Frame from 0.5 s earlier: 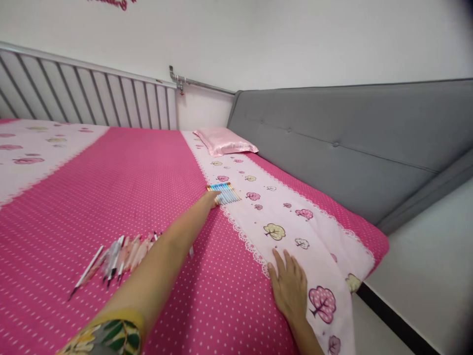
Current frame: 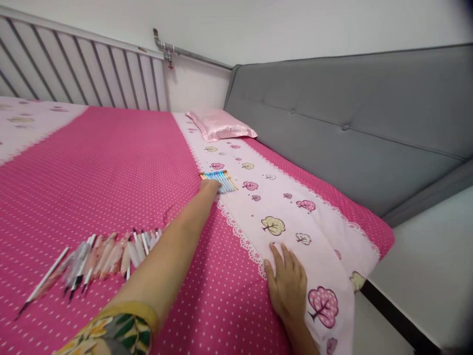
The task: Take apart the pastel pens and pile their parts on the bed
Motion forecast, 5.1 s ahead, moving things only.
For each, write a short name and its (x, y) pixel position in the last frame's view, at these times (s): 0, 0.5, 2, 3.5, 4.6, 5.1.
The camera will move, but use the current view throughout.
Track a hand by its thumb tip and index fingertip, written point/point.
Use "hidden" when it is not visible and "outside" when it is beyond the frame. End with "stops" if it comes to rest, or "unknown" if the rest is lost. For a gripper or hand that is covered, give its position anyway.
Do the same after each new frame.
bunch of pastel pens: (211, 180) (205, 179) (77, 273) (108, 341) hidden hidden
peach pen: hidden hidden hidden (89, 344) (48, 340) outside
left hand: (225, 175)/(223, 176) (212, 175)/(215, 178) outside outside outside/(49, 328) outside
right hand: (268, 263)/(272, 245) (268, 263)/(272, 246) (109, 309)/(146, 247) outside/(106, 330) (81, 354)/(116, 329) outside

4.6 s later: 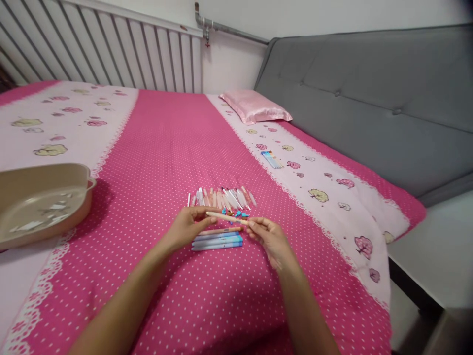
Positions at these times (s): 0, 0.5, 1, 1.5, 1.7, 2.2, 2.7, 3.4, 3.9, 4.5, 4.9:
peach pen: (227, 218) (225, 222) (224, 220) (221, 220) (216, 221) (221, 215) (187, 197) (191, 204) hidden hidden hidden
peach pen: (220, 231) (220, 231) (220, 231) (220, 231) (220, 231) (220, 231) (220, 231) (220, 231) (220, 231) (219, 228) (219, 221)
left hand: (218, 220)/(221, 215) (222, 213)/(219, 219) (216, 207)/(215, 217) (220, 210)/(214, 216) (215, 206)/(208, 220) (218, 211)/(221, 208) (195, 194)/(192, 199) (197, 198)/(195, 204) (207, 217)/(206, 220) (215, 227)/(221, 227) (215, 217)/(212, 229)
right hand: (248, 223)/(250, 222) (231, 230)/(229, 245) (231, 229)/(226, 231) (228, 228)/(222, 226) (229, 228)/(223, 220) (230, 224)/(223, 224) (241, 226)/(233, 213) (249, 209)/(244, 203) (242, 223)/(235, 222) (234, 231)/(231, 237) (234, 225)/(228, 232)

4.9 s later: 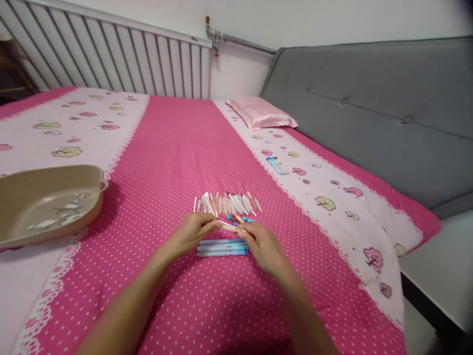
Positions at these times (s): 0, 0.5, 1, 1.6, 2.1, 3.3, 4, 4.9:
peach pen: (228, 226) (225, 219) (224, 220) (219, 210) (218, 213) (200, 211) stops
light blue pen: (222, 242) (222, 242) (222, 242) (222, 242) (222, 242) (224, 244) (224, 227) (227, 223)
left hand: (222, 222)/(219, 233) (219, 219)/(219, 222) (223, 225)/(223, 212) (205, 206)/(200, 219) (206, 209)/(201, 222) (212, 246)/(214, 251) (222, 226)/(225, 228) (218, 216)/(211, 233)
right hand: (241, 230)/(235, 236) (247, 224)/(239, 220) (246, 225)/(239, 219) (253, 220)/(246, 219) (242, 214)/(242, 224) (238, 242)/(233, 239) (238, 228)/(230, 235) (239, 224)/(233, 219)

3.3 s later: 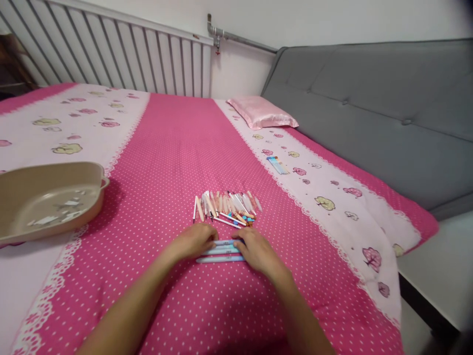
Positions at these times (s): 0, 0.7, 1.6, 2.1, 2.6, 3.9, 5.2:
light blue pen: (224, 243) (225, 225) (228, 221) (225, 219) (217, 213) (224, 209) (224, 209)
light blue pen: (223, 248) (223, 248) (223, 248) (223, 248) (223, 248) (225, 245) (230, 227)
left hand: (212, 244)/(214, 249) (223, 225)/(225, 227) (219, 214)/(211, 231) (220, 220)/(223, 220) (207, 205)/(203, 224) (213, 248)/(210, 248) (226, 226)/(223, 228)
right hand: (238, 241)/(233, 238) (238, 227)/(231, 233) (239, 222)/(234, 217) (240, 221)/(234, 216) (259, 213)/(255, 210) (250, 221)/(243, 218) (236, 228)/(234, 238)

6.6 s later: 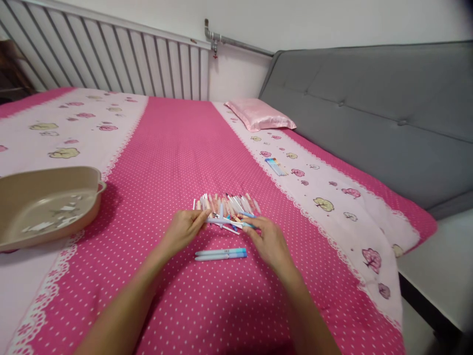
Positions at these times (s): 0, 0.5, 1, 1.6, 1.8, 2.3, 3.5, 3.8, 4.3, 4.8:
light blue pen: (220, 221) (219, 224) (206, 209) (211, 213) stops
light blue pen: (221, 251) (221, 251) (221, 251) (221, 251) (226, 255) (226, 235) (231, 228) (216, 226) (211, 222) (206, 216)
left hand: (211, 211)/(202, 232) (212, 215)/(201, 234) (206, 211)/(202, 209) (218, 253)/(216, 254) (217, 262)/(217, 259) (224, 236)/(225, 234) (220, 225)/(213, 238) (213, 217)/(202, 241) (209, 215)/(197, 237) (200, 209)/(189, 230)
right hand: (246, 226)/(240, 220) (240, 226)/(238, 233) (245, 216)/(243, 215) (255, 220)/(251, 202) (258, 224)/(255, 208) (232, 235)/(229, 244) (240, 231)/(234, 227) (252, 226)/(247, 221) (247, 222)/(245, 227) (251, 220)/(249, 223)

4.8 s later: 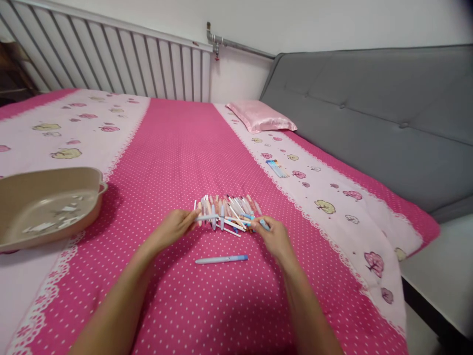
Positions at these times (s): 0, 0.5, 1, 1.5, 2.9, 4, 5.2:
light blue pen: (222, 259) (222, 259) (224, 260) (227, 244) (228, 231) (224, 227) (203, 212)
left hand: (201, 211)/(190, 231) (206, 213)/(204, 223) (213, 267)/(213, 258) (218, 243)/(218, 245) (225, 239)/(222, 228) (215, 226)/(208, 231) (204, 213)/(198, 217)
right hand: (252, 222)/(250, 225) (247, 220)/(248, 215) (263, 222)/(258, 208) (234, 235)/(237, 254) (238, 233)/(233, 228) (245, 227)/(239, 222) (245, 218)/(245, 213)

